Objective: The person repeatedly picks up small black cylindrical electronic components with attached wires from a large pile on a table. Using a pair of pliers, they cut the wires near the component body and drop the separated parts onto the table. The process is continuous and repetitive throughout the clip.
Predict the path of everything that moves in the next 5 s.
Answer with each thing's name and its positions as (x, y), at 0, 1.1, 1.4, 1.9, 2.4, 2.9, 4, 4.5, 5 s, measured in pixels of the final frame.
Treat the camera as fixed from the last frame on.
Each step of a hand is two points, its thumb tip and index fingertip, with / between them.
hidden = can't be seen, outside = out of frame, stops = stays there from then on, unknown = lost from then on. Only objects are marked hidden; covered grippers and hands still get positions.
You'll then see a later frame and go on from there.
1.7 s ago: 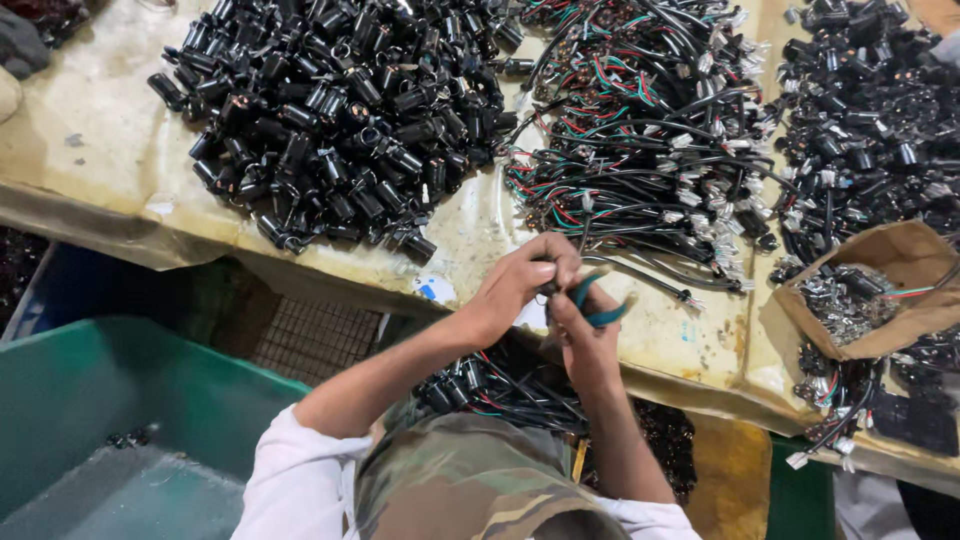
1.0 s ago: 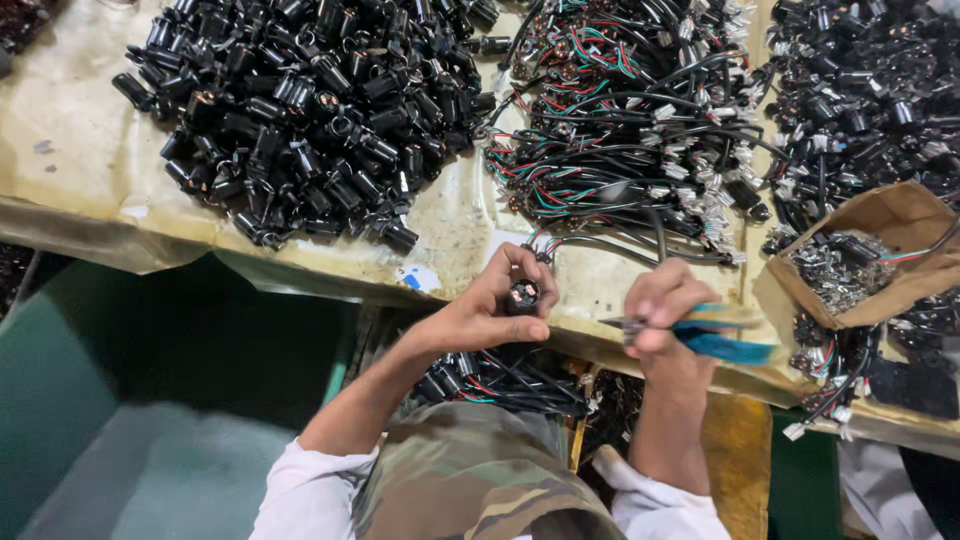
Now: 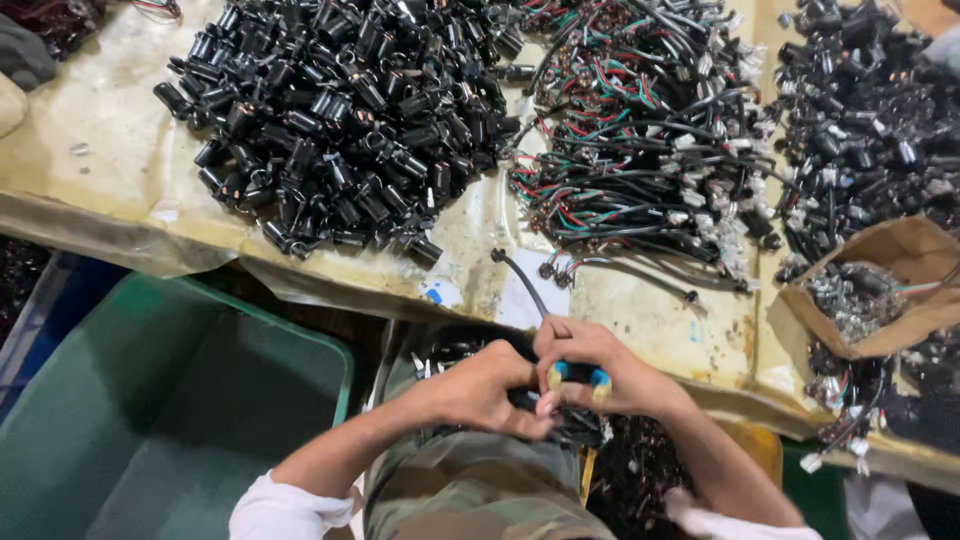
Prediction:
blue-handled pliers: (578, 376) (581, 391) (666, 453) (609, 287) (552, 311) (558, 313) (588, 387) (663, 416) (694, 414)
black cylindrical switch body: (523, 397) (534, 399) (551, 479) hidden hidden hidden hidden hidden hidden
black cylindrical switch body: (423, 251) (423, 251) (423, 251) (423, 251) (449, 236) (513, 292) (554, 375) (564, 433) (571, 443)
black cable with connector: (526, 285) (562, 315) (575, 364) hidden hidden hidden hidden hidden hidden
black cable with connector: (638, 272) (638, 272) (638, 272) (687, 283) (632, 300) (632, 281) (549, 307) (556, 333) (591, 435)
left hand: (544, 421)/(545, 398) (552, 421)/(542, 407) (571, 496)/(563, 472) (500, 453)/(518, 431) (458, 254)/(460, 228) (542, 317)/(521, 292) (555, 410)/(558, 389) (565, 446)/(563, 425) (571, 462)/(553, 444)
right hand: (547, 399)/(550, 380) (550, 400)/(572, 391) (696, 480)/(631, 473) (595, 301)/(598, 277) (539, 314)/(552, 299) (554, 317)/(567, 300) (573, 402)/(572, 376) (685, 436)/(633, 438) (741, 442)/(659, 441)

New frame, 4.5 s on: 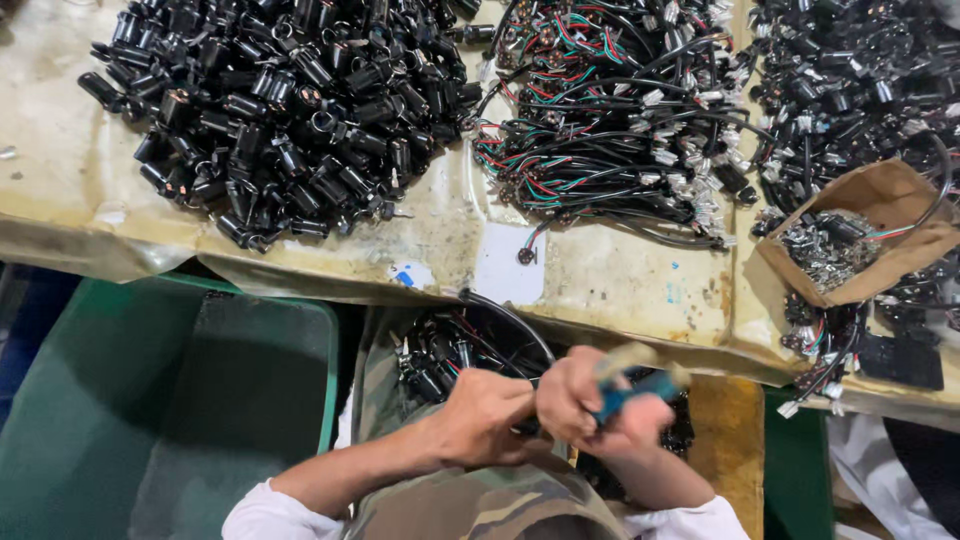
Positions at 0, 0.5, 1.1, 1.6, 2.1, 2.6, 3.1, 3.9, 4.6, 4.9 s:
blue-handled pliers: (627, 390) (656, 385) (598, 318) (585, 195) (581, 292) (507, 274) (602, 328) (598, 233) (624, 382) (631, 360)
black cylindrical switch body: (526, 424) (534, 435) (519, 401) hidden hidden hidden hidden hidden hidden hidden
black cylindrical switch body: hidden hidden hidden hidden (423, 182) (459, 284) (459, 303) (469, 304) (512, 412) (525, 418)
black cable with connector: (513, 320) (559, 421) hidden hidden hidden hidden hidden hidden hidden hidden
black cable with connector: hidden hidden hidden (551, 189) (607, 239) (564, 236) (569, 247) (526, 287) (485, 325) (497, 331)
left hand: (539, 426)/(535, 406) (546, 442)/(526, 427) (537, 412)/(533, 396) (442, 333)/(454, 306) (446, 190)/(422, 167) (481, 289)/(465, 268) (486, 323)/(489, 298) (490, 323)/(498, 299) (523, 418)/(513, 403) (540, 435)/(527, 415)
right hand: (649, 409)/(601, 414) (702, 408)/(626, 414) (598, 313)/(582, 335) (561, 192)/(573, 184) (537, 278)/(556, 270) (501, 294)/(514, 265) (541, 312)/(551, 301) (547, 224)/(560, 223) (629, 403)/(587, 394) (631, 366)/(594, 390)

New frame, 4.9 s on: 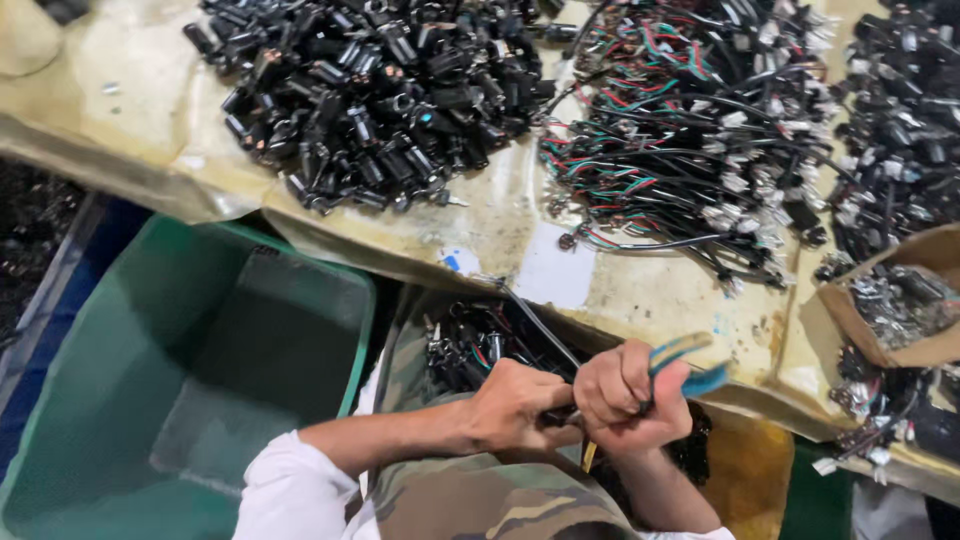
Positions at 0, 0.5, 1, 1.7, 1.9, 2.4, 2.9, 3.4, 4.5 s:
blue-handled pliers: (678, 370) (604, 221) (642, 266) (566, 294) (602, 299) (778, 359) (578, 283) (566, 285) (594, 336)
black cylindrical switch body: hidden hidden hidden (472, 257) (757, 154) hidden hidden hidden hidden
black cylindrical switch body: hidden hidden hidden hidden hidden hidden (539, 259) (521, 298) (538, 340)
black cable with connector: (653, 246) (656, 230) (591, 281) (494, 305) (529, 300) (638, 262) (665, 262) (658, 253) (605, 256)
left hand: (570, 435)/(558, 413) (479, 424)/(505, 395) (383, 181)/(391, 153) (468, 236)/(482, 248) (490, 275)/(489, 270) (557, 285)/(551, 275) (566, 274)/(566, 248) (543, 317)/(561, 279) (560, 383)/(555, 359)
right hand: (679, 377)/(635, 397) (593, 245)/(602, 240) (638, 232)/(644, 233) (569, 303)/(571, 281) (581, 297)/(592, 277) (724, 308)/(735, 305) (572, 306)/(581, 266) (560, 298)/(575, 280) (557, 358)/(574, 339)

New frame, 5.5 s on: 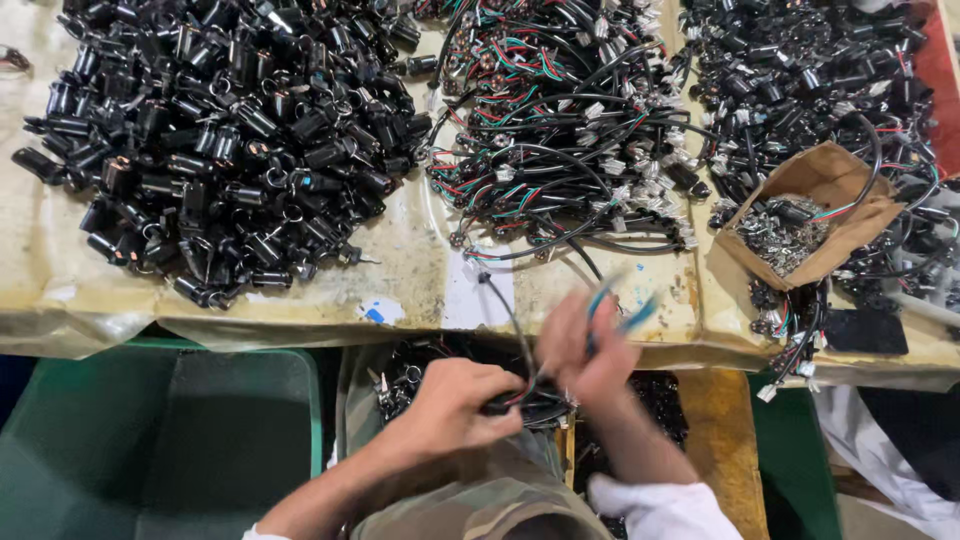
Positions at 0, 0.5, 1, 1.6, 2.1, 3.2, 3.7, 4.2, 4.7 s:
blue-handled pliers: (612, 316) (770, 45) (524, 245) (548, 239) (524, 240) (588, 272) (465, 305) (486, 361) (591, 376)
black cylindrical switch body: hidden hidden hidden hidden hidden (423, 287) (406, 317) (451, 380) (502, 436)
bunch of black cables: (578, 210) (578, 210) (578, 210) (581, 227) (560, 216) (520, 210) (520, 210) hidden hidden
black cable with connector: hidden hidden hidden hidden hidden (624, 150) (509, 224) (464, 274) (504, 340)
left hand: (509, 429)/(512, 406) (457, 443)/(475, 411) (448, 443)/(467, 408) (424, 135)/(409, 101) (401, 205)/(410, 189) (428, 298)/(421, 262) (404, 300)/(425, 310) (472, 392)/(470, 374) (520, 445)/(502, 428)
right hand: (620, 299)/(590, 332) (713, 39)/(732, 48) (497, 235)/(523, 219) (544, 234)/(568, 223) (514, 228)/(540, 215) (539, 271)/(548, 256) (474, 312)/(473, 290) (464, 376)/(470, 353) (617, 384)/(568, 406)

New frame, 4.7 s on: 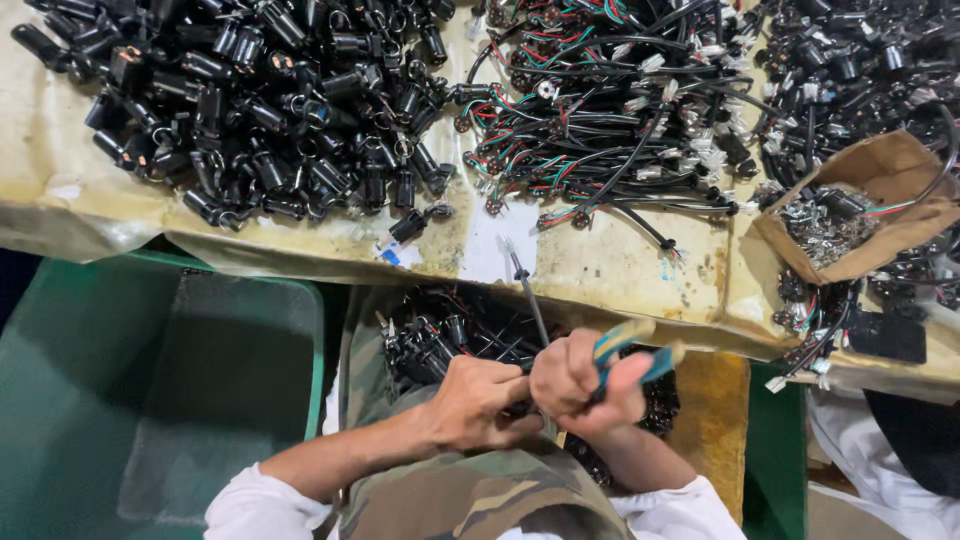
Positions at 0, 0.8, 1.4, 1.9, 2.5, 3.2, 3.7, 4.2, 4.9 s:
blue-handled pliers: (627, 360) (646, 208) (501, 255) (529, 319) (597, 349) (586, 131) (491, 265) (642, 319) (529, 328)
black cylindrical switch body: (408, 226) (397, 231) (465, 290) (473, 341) (505, 384) hidden hidden hidden hidden
black cylindrical switch body: hidden hidden hidden hidden hidden hidden (449, 167) (451, 258) (477, 343)
black cable with connector: hidden (622, 156) (576, 185) (478, 236) (505, 276) hidden hidden hidden hidden
black cable with connector: hidden hidden hidden hidden hidden (528, 117) (546, 183) (563, 198) (457, 273)
left hand: (536, 418)/(521, 399) (407, 260)/(401, 227) (477, 313)/(484, 284) (493, 359)/(486, 338) (523, 407)/(517, 384) (452, 116)/(457, 99) (466, 190)/(461, 154) (436, 237)/(466, 259) (497, 365)/(492, 346)
right hand: (657, 373)/(596, 388) (598, 209)/(594, 204) (494, 270)/(507, 245) (483, 335)/(489, 318) (590, 349)/(562, 366) (525, 143)/(529, 146) (499, 284)/(502, 249) (546, 302)/(562, 287) (490, 343)/(498, 325)

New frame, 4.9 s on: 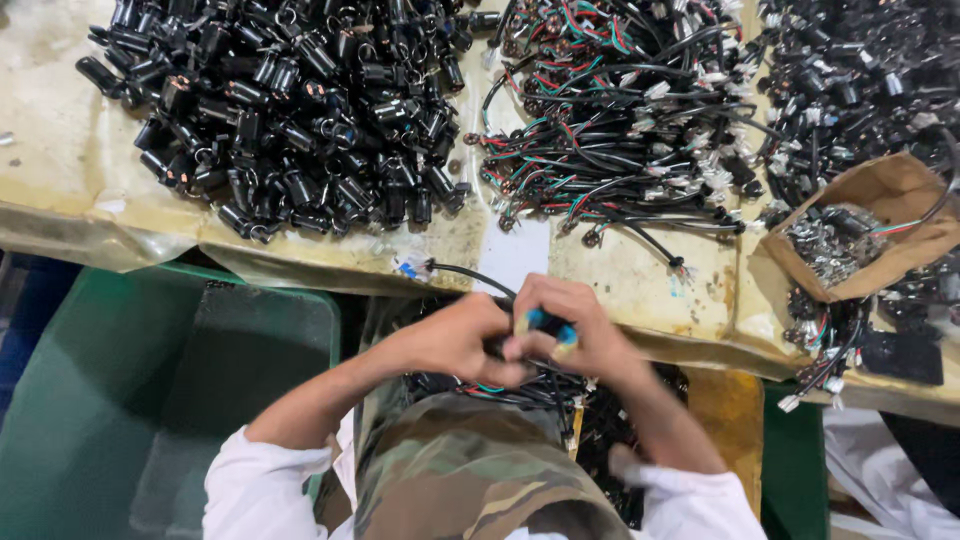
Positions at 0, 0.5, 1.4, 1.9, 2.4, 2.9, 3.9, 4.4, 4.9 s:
blue-handled pliers: (549, 332) (638, 365) (747, 102) (535, 260) (523, 268) (531, 347) (527, 129) (512, 260) (511, 266)
black cylindrical switch body: (497, 347) (530, 404) hidden hidden hidden hidden hidden hidden hidden
black cylindrical switch body: (442, 185) (442, 185) (454, 185) (468, 214) (482, 241) (487, 356) hidden hidden hidden
black cable with connector: (480, 278) (507, 310) hidden hidden hidden hidden hidden hidden hidden
black cable with connector: hidden hidden (706, 73) (641, 193) (586, 195) (491, 253) hidden hidden hidden
black cable with connector: hidden hidden hidden hidden hidden hidden (556, 120) (563, 194) (560, 184)
left hand: (516, 369)/(511, 350) (555, 422)/(547, 403) (447, 198)/(459, 169) (477, 235)/(464, 200) (483, 264)/(495, 228) (508, 379)/(510, 359) (473, 408)/(490, 383) (475, 166)/(458, 163) (455, 174)/(442, 148)
right hand: (510, 345)/(519, 328) (650, 373)/(600, 387) (715, 85)/(722, 75) (539, 273)/(537, 249) (518, 284)/(524, 259) (510, 359)/(518, 338) (494, 159)/(517, 142) (512, 266)/(506, 243) (506, 282)/(514, 260)

